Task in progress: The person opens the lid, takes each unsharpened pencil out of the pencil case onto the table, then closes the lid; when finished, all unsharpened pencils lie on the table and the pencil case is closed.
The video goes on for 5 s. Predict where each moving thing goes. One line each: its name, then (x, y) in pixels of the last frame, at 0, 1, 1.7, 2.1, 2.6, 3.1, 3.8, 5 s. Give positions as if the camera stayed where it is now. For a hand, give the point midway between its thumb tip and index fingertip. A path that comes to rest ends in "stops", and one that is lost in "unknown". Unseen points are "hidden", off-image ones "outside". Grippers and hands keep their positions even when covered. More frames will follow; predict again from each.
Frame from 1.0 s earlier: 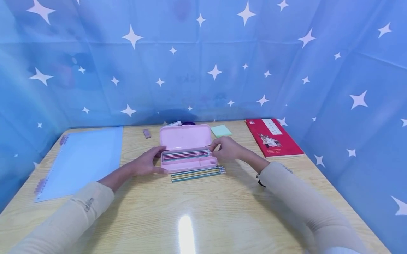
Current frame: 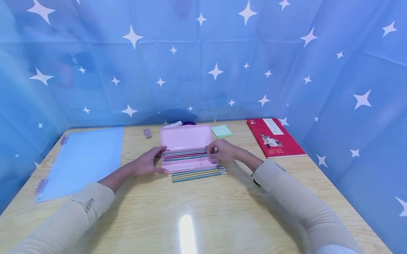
teal striped pencil: (188, 158) (202, 153) (205, 176) (202, 177) (202, 178) stops
right hand: (214, 157) (225, 150) (232, 170) (231, 173) (232, 174) (232, 176) (231, 177) (214, 160)

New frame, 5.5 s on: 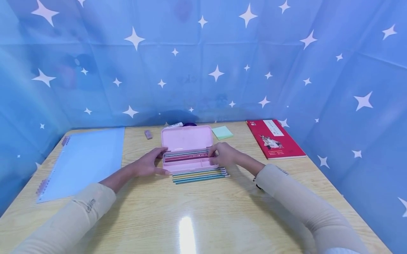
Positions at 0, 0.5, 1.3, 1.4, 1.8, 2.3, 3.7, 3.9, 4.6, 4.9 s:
red striped pencil: (189, 159) (189, 159) (189, 160) (189, 161) (193, 161) (199, 158) (205, 184) stops
right hand: (214, 161) (214, 161) (214, 161) (214, 160) (215, 156) (219, 152) (234, 183) stops

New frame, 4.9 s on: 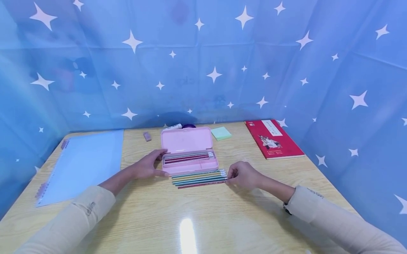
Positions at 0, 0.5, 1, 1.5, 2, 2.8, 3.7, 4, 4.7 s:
red striped pencil: (188, 159) (188, 159) (188, 159) (188, 159) (188, 159) (197, 157) (204, 181) (204, 185) (205, 187)
right hand: (232, 181) (224, 170) (215, 162) (213, 161) (214, 160) (222, 154) (232, 176) (236, 183) (238, 185)

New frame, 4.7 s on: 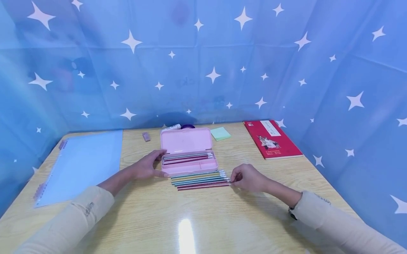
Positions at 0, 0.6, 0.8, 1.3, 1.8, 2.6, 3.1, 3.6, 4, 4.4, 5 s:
red striped pencil: (188, 160) (188, 160) (188, 160) (188, 160) (188, 160) (188, 160) (188, 160) (188, 159) (190, 159) (195, 158) (206, 165)
right hand: (236, 185) (234, 182) (233, 182) (231, 175) (215, 161) (213, 161) (212, 162) (214, 159) (214, 156) (219, 156) (232, 163)

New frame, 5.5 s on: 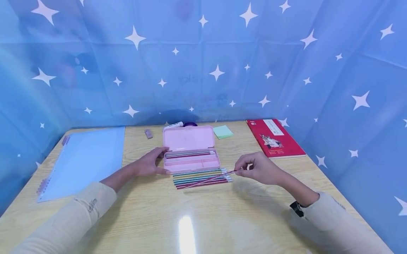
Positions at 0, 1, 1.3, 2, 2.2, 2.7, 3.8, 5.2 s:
red striped pencil: (212, 179) (205, 187) stops
red striped pencil: (190, 155) (190, 155) (190, 155) (190, 155) (190, 155) (190, 155) (189, 154) (201, 155)
right hand: (240, 174) (236, 186) (236, 185) (235, 182) (231, 176) (216, 160) (215, 161) (227, 154)

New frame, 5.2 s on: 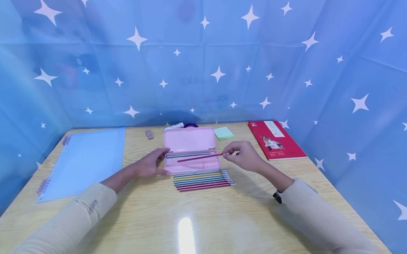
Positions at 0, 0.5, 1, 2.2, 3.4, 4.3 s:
red striped pencil: (202, 157) (208, 169) (209, 181) (206, 189) stops
right hand: (228, 156) (237, 166) (236, 176) (238, 188) (237, 187) (224, 164)

